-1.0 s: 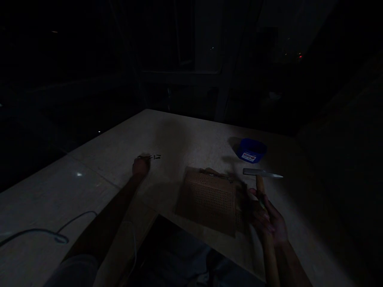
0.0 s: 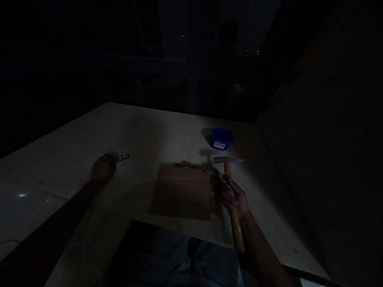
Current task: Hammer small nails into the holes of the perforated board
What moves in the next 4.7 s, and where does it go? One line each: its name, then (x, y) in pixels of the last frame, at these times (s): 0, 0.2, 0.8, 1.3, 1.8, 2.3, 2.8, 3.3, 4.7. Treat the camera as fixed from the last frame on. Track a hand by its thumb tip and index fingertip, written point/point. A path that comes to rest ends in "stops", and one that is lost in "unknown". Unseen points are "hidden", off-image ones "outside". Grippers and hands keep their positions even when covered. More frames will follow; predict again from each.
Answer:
wooden-handled hammer: (232, 200) (233, 200) (232, 199) (229, 197) (227, 196) (226, 196) (229, 199) (226, 206) (229, 200)
small dark nail: hidden (123, 158) (203, 169) stops
left hand: (117, 161)/(119, 162) (124, 156)/(124, 158) (200, 168)/(203, 168) (202, 170)/(206, 169) (202, 170)/(207, 167) (201, 172)/(205, 169) stops
right hand: (228, 180)/(222, 177) (228, 179)/(221, 176) (227, 179)/(220, 177) (223, 180)/(216, 178) (221, 180)/(215, 179) (219, 180)/(213, 179) (220, 182)/(215, 183) (213, 185)/(210, 190) (213, 180)/(212, 186)

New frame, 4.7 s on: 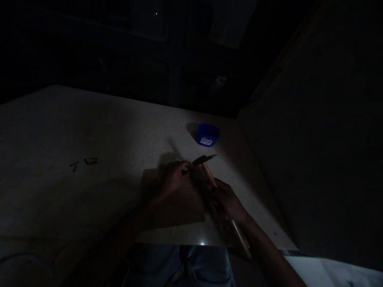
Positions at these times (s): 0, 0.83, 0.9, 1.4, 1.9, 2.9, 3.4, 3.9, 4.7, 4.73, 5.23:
wooden-handled hammer: (223, 203) (223, 204) (223, 203) (226, 213) (225, 209) (223, 209) (222, 209) (221, 208) (218, 207) stops
small dark nail: (74, 168) (74, 168) (74, 168) (74, 168) (62, 172) (189, 169) stops
left hand: (188, 172)/(191, 168) (191, 174)/(194, 160) (190, 176)/(192, 160) (117, 167)/(113, 158) (71, 173)/(74, 170) (185, 170)/(188, 172) (186, 171)/(190, 171) (187, 169)/(190, 168) (188, 170)/(191, 169) (188, 170)/(191, 169) (187, 171)/(189, 164)
right hand: (206, 184)/(204, 188) (218, 183)/(213, 181) (218, 183)/(213, 181) (218, 188)/(212, 185) (218, 189)/(212, 186) (216, 188)/(209, 186) (215, 187)/(208, 186) (212, 188)/(206, 186) (209, 187)/(204, 186) stops

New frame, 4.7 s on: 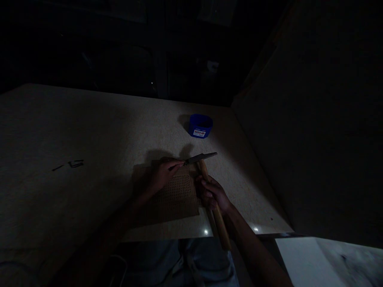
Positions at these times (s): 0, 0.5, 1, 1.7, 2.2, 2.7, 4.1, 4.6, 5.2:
wooden-handled hammer: (213, 199) (212, 199) (208, 199) (211, 197) (212, 196) (217, 201) (215, 204) (217, 212) (218, 208)
left hand: (181, 165)/(184, 163) (180, 166)/(182, 158) (180, 167)/(182, 159) (180, 167)/(182, 162) (181, 167)/(181, 162) (181, 166)/(182, 162) (168, 171)/(170, 158) (68, 171)/(73, 168) (58, 169)/(61, 165)
right hand: (202, 180)/(198, 179) (203, 178)/(198, 180) (191, 181)/(189, 188) (192, 180)/(189, 185) (194, 177)/(192, 183) (205, 181)/(201, 187) (209, 183)/(201, 183) (215, 187)/(205, 185) (214, 183)/(205, 183)

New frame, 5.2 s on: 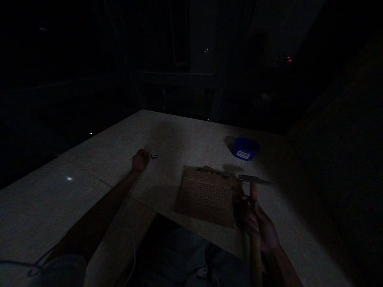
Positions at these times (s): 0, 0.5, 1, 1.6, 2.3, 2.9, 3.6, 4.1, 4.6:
wooden-handled hammer: (255, 228) (256, 225) (252, 221) (251, 220) (252, 221) (255, 206) (248, 208) (248, 208) (255, 207)
small dark nail: (148, 155) (213, 168) (225, 173) (225, 172) (224, 172) (220, 172) stops
left hand: (149, 155)/(149, 154) (210, 168)/(210, 168) (220, 175)/(223, 171) (221, 176)/(225, 172) (220, 176)/(223, 173) stops
right hand: (253, 201)/(244, 199) (255, 199)/(245, 197) (250, 198)/(239, 197) (248, 197)/(239, 197) (248, 197)/(238, 197) (244, 187)/(236, 192) (232, 185)/(226, 185) (230, 183)/(226, 190) (237, 182)/(235, 189)

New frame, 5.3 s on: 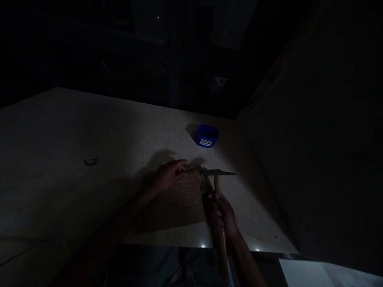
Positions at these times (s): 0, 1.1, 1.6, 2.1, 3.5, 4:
small dark nail: (86, 163) hidden (73, 169) (115, 156) (187, 171) (185, 169)

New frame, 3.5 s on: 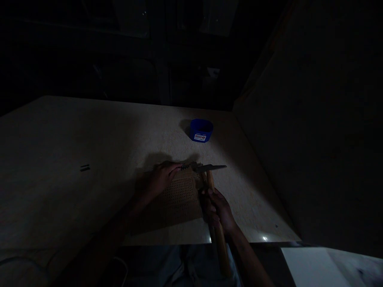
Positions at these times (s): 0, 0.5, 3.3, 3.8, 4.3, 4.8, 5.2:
wooden-handled hammer: (217, 218) (216, 218) (211, 204) (215, 216) (209, 219) (197, 216) (203, 220)
left hand: (178, 169)/(183, 166) (177, 169)/(180, 163) (178, 171)/(179, 163) (174, 173)/(174, 157) (94, 178)/(91, 168) (88, 170)/(89, 171) (86, 174)/(89, 176)
right hand: (209, 189)/(203, 193) (209, 189)/(204, 193) (194, 176)/(193, 188) (207, 186)/(200, 196) (193, 187)/(188, 196) (177, 187)/(174, 194) (184, 190)/(181, 196)

